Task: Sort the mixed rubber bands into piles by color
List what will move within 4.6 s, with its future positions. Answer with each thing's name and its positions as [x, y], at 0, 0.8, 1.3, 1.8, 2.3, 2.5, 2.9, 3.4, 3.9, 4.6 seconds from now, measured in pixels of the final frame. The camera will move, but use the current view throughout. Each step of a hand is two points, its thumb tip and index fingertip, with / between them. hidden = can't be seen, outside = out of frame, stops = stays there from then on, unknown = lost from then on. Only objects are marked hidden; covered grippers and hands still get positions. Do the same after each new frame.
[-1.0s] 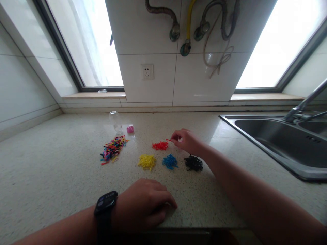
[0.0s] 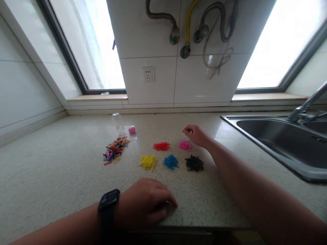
left hand: [164, 207]/[177, 210] [126, 143]/[128, 142] [122, 144]/[123, 144] [122, 142]/[121, 144] [123, 142]/[120, 144] [121, 140]/[118, 143] [120, 139]/[117, 142] [125, 140]/[123, 143] [145, 154]/[148, 154] [144, 156]/[146, 156]

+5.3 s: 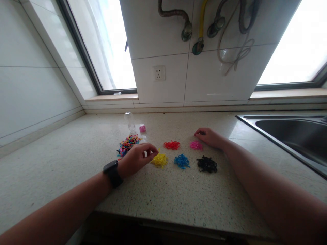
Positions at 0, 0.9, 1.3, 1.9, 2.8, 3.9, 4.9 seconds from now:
left hand: [157, 154]/[157, 154] [156, 151]/[156, 151] [154, 152]/[156, 151] [155, 154]/[157, 153] [179, 219]/[183, 209] [175, 212]/[180, 212] [173, 211]/[180, 211]
right hand: [196, 136]/[195, 136] [196, 136]/[195, 136] [196, 136]/[195, 137] [196, 136]/[195, 136] [196, 135]/[195, 136] [173, 137]/[171, 135] [142, 145]/[140, 145]

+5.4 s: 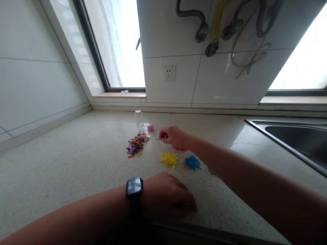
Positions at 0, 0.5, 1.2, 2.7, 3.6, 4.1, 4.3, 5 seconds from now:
blue rubber band: [159, 140] [194, 151] [199, 167] hidden hidden hidden hidden hidden
left hand: [189, 213]/[195, 213] [189, 211]/[195, 213] [188, 210]/[196, 214] [190, 210]/[197, 214] [188, 211]/[196, 214] [148, 139]/[150, 137] [145, 139]/[145, 139] [147, 141]/[145, 141]
right hand: [163, 140]/[160, 140] [196, 152]/[196, 151] [203, 170]/[200, 168] [200, 159]/[198, 159] [211, 141]/[208, 140] stops

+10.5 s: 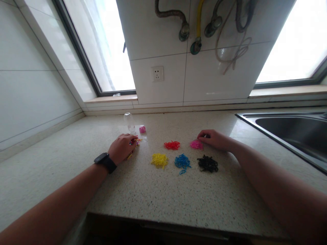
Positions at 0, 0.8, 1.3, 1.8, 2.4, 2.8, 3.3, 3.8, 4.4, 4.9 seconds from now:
black rubber band: hidden hidden hidden hidden [141, 143] [142, 143] [140, 143] [151, 144] [208, 160] hidden
left hand: [136, 142]/[138, 140] [138, 141]/[138, 142] [139, 143]/[139, 144] [139, 144]/[140, 144] [139, 141]/[139, 142] [140, 143]/[141, 142] [140, 143]/[140, 144] [149, 146]/[149, 145] [208, 162]/[206, 160] [214, 225]/[221, 211]

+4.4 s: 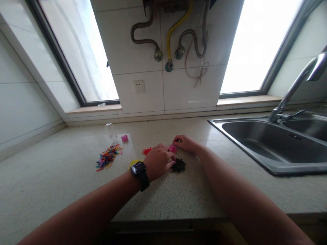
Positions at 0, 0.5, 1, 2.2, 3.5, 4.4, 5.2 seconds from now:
pink rubber band: hidden hidden hidden [121, 153] [145, 142] hidden hidden
left hand: [176, 163]/[175, 162] [171, 214]/[179, 202] [166, 228]/[177, 206] [165, 222]/[175, 206] [164, 222]/[175, 205] [164, 224]/[176, 206] [164, 226]/[176, 206]
right hand: [175, 144]/[173, 144] [175, 144]/[174, 144] [175, 143]/[175, 144] [123, 155]/[122, 153] [146, 142]/[147, 143] [178, 144]/[178, 147] [178, 145]/[179, 147]

